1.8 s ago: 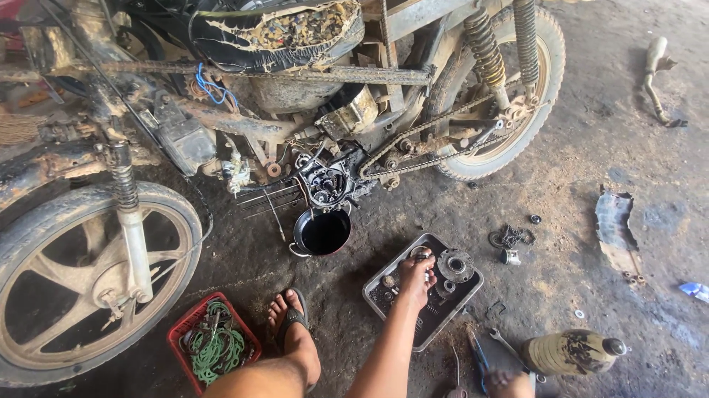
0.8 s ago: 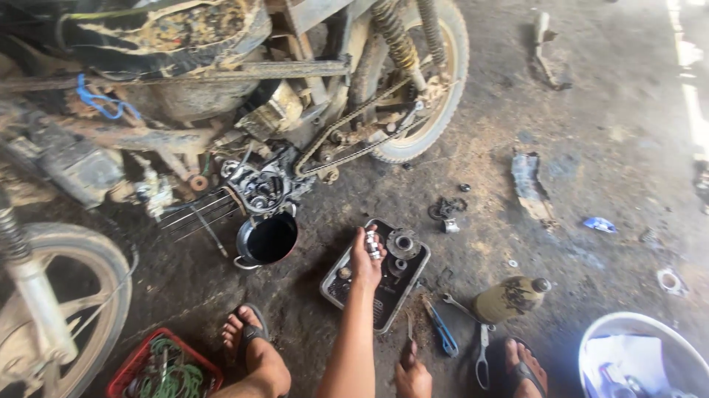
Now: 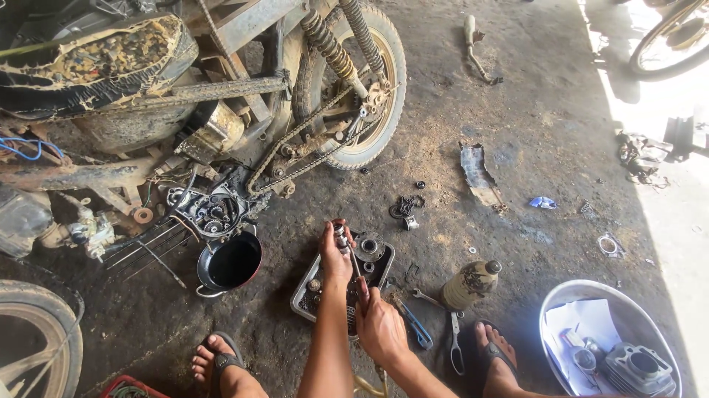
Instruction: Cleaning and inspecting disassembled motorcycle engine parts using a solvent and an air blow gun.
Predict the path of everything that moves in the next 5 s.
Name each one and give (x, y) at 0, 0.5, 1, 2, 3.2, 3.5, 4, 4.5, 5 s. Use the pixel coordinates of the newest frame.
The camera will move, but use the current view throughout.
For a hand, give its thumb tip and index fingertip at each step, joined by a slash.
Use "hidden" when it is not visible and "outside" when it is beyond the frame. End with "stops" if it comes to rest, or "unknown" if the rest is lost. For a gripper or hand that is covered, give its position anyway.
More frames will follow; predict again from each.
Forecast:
short steel camshaft: (341, 238) (343, 241) (344, 245) (337, 247) (340, 253) (338, 242) (341, 248) (340, 251) (465, 248)
red air blow gun: (362, 291) (365, 285) (366, 286) (368, 288) (371, 284) (366, 290) (371, 286) (373, 287) (385, 301)
left hand: (326, 223)/(342, 223) (329, 226)/(350, 237) (332, 229)/(349, 241) (319, 229)/(339, 246) (332, 238)/(350, 246) (317, 228)/(338, 237) (324, 231)/(335, 237) (322, 234)/(333, 241) (470, 252)/(470, 259)
right hand: (358, 307)/(370, 306) (361, 302)/(373, 301) (364, 304)/(377, 301) (367, 310)/(377, 305) (370, 302)/(381, 297) (367, 306)/(376, 302) (368, 299)/(380, 296) (367, 304)/(376, 296) (373, 315)/(379, 314)

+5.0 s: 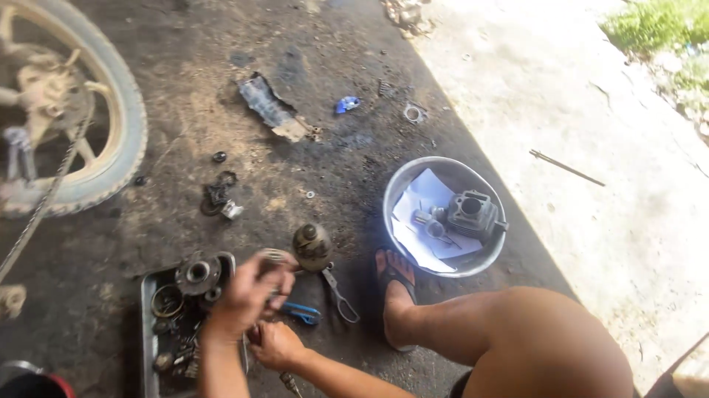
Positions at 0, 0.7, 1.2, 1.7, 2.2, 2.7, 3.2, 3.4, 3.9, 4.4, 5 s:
short steel camshaft: (271, 263) (371, 219) (408, 202) stops
red air blow gun: (254, 333) (301, 288) (328, 247) (301, 296) (310, 306) (298, 317) (282, 342) stops
round metal flanged cover: (197, 273) (197, 273) (197, 273) (197, 273) (197, 273) (197, 273) (197, 273) (197, 273) (230, 268) (256, 253) (256, 253)
small grey piston: (436, 229) (436, 229) (436, 229) (439, 227) (464, 236) stops
small dark metal part: hidden hidden hidden hidden hidden hidden (292, 292) (284, 287) (290, 292) (296, 291) (272, 307)
left hand: (281, 262)/(289, 264) (398, 202)/(394, 198) (417, 221)/(421, 206) (438, 233)/(432, 229) (421, 245)/(425, 238) (200, 327)/(195, 326) (230, 319)/(226, 316) (243, 304)/(236, 302) (245, 285)/(236, 282) (251, 303)/(251, 298) (236, 364)/(225, 355)
right hand: (255, 346)/(264, 337) (352, 303)/(348, 314) (389, 232)/(370, 251) (297, 322)/(303, 320) (307, 329)/(314, 323) (295, 324)/(307, 317) (283, 293)/(292, 293) (274, 289)/(282, 290) (281, 292)/(287, 292) (287, 291)/(293, 292) (262, 311)/(266, 313)

